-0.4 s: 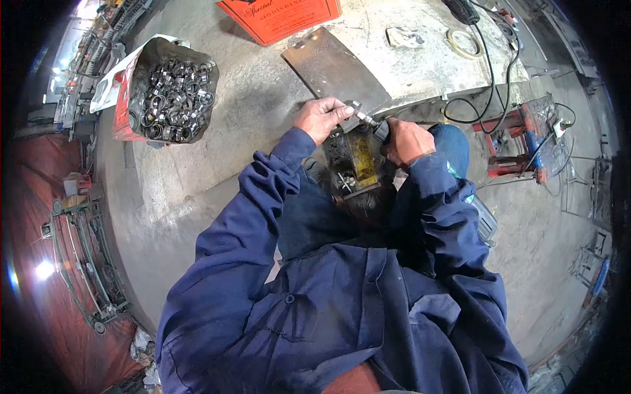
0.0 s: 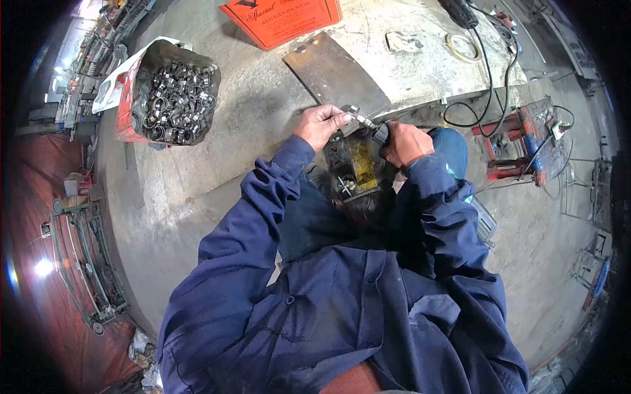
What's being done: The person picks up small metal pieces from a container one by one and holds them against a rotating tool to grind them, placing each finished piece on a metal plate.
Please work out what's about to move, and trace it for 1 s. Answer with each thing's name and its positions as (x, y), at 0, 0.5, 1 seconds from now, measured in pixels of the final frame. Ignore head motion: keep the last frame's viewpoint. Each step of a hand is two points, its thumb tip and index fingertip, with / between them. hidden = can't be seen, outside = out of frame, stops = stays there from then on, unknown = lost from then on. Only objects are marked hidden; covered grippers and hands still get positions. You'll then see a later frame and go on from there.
handheld rotary grinder: (382, 133) (402, 136) (424, 140)
left hand: (348, 117)/(347, 121) (346, 106)/(346, 108) outside
right hand: (389, 148)/(391, 134) (404, 153)/(407, 136) (421, 158)/(424, 137)

